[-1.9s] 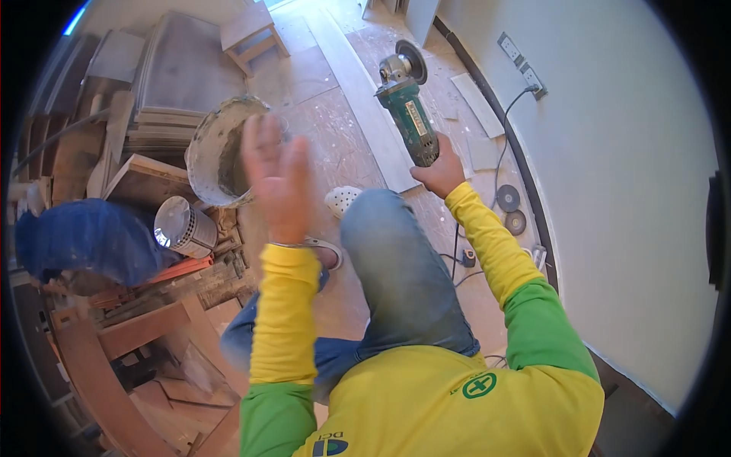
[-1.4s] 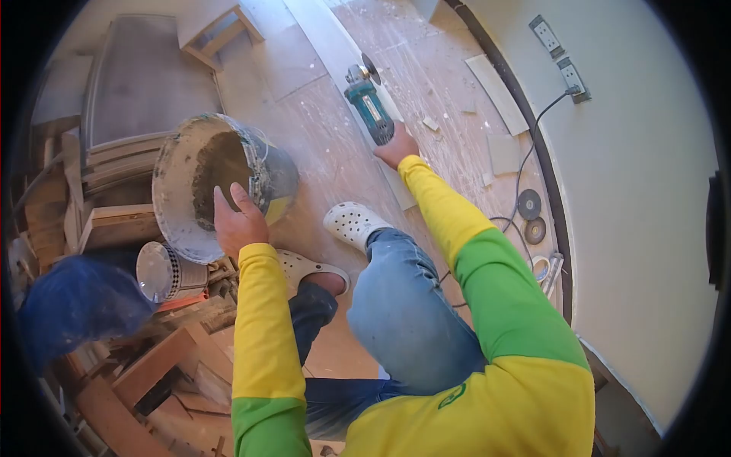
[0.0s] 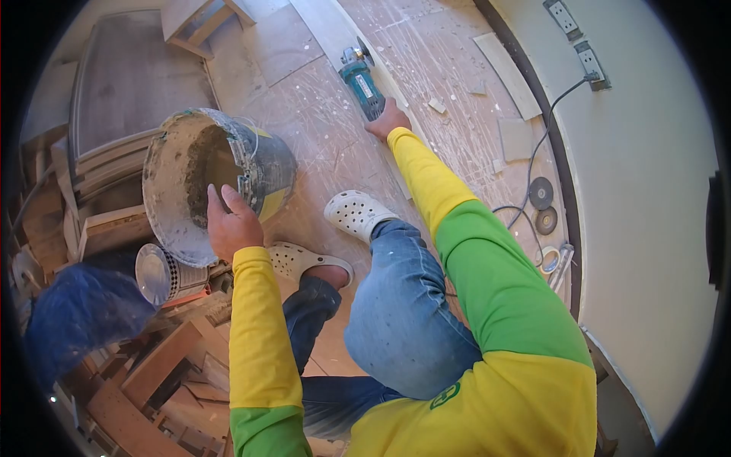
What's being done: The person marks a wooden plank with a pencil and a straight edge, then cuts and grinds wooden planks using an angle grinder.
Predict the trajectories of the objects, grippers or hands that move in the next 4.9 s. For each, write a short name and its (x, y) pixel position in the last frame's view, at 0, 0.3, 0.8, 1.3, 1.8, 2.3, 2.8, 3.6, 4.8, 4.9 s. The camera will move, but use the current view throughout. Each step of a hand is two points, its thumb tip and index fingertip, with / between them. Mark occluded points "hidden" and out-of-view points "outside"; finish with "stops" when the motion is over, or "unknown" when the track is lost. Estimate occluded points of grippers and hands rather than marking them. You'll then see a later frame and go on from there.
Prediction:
teal angle grinder: (362, 87) (364, 89) (366, 94) (369, 98) (372, 103) (376, 112) (379, 118) (386, 131) (395, 150) (397, 153)
right hand: (368, 125)/(387, 102) (371, 130)/(390, 107) (372, 135)/(392, 112) (375, 141)/(394, 117) (378, 146)/(398, 122) (382, 155)/(401, 130) (385, 162)/(403, 139) (392, 176)/(411, 151) (399, 194)/(419, 168) (399, 196)/(421, 169)

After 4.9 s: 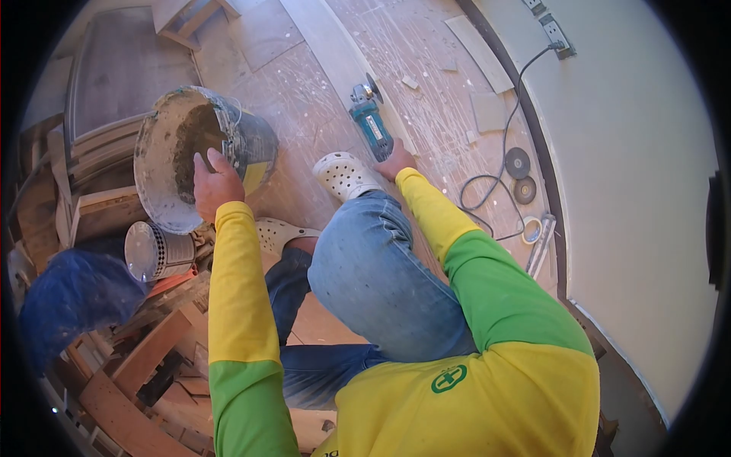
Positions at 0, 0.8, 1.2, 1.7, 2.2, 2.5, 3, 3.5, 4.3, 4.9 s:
teal angle grinder: (371, 125) (377, 136) (380, 143) (385, 151) (389, 159) (389, 161) (393, 168) (395, 174) (401, 183) hidden
left hand: (213, 151)/(196, 154) (212, 150)/(195, 155) (222, 142)/(194, 155) stops
right hand: (375, 164)/(395, 140) (382, 177)/(401, 154) (384, 183)/(403, 159) (385, 193)/(409, 168) (391, 200)/(412, 174) (392, 202)/(412, 176) (399, 210)/(416, 185) (400, 216)/(418, 190) (406, 226)/(423, 200) unknown

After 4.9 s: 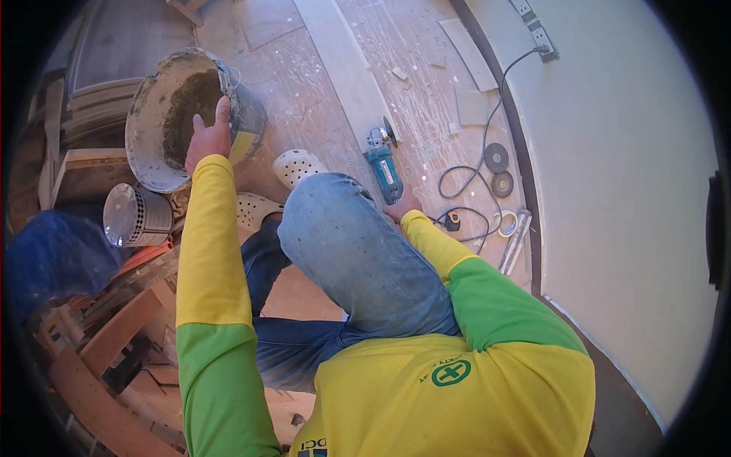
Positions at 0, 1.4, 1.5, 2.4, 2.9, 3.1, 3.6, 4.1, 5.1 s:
teal angle grinder: hidden (390, 179) (393, 182) (276, 93) (180, 180) (169, 198) (151, 200) (159, 200) (220, 193)
long pale plank: (340, 54) (340, 54) (340, 54) (340, 54) (340, 54) (340, 54) (319, 33) (339, 74) (446, 170)

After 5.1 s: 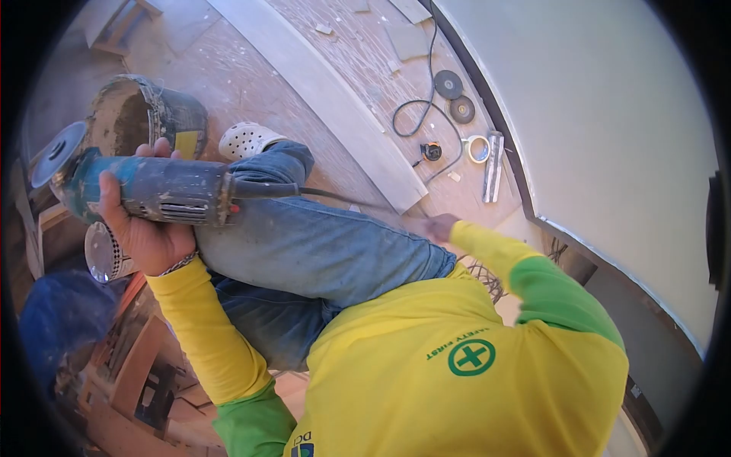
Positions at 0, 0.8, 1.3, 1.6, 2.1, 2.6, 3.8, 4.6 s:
teal angle grinder: (139, 189) (141, 181) (147, 177) (146, 179) (145, 177) (140, 176) (126, 179) (142, 54)
long pale plank: (320, 89) (320, 89) (320, 89) (320, 89) (320, 89) (296, 47) (298, 70) (298, 70)
black and orange tape measure: (432, 151) (427, 150) (442, 160) (457, 162) (484, 166) (472, 150) (472, 150) hidden
left hand: (100, 182)/(140, 148) (102, 180)/(142, 140) (104, 179)/(145, 139) (104, 181)/(143, 142) (106, 171)/(149, 133) (102, 178)/(142, 138) (110, 168)/(135, 141) (147, 77)/(122, 83)
right hand: (421, 228)/(421, 228) (420, 159)/(430, 146) (441, 168)/(457, 157) (493, 168)/(508, 167) (480, 168)/(493, 163) (352, 130)/(361, 96) (361, 126)/(381, 108) (205, 81)/(206, 33)

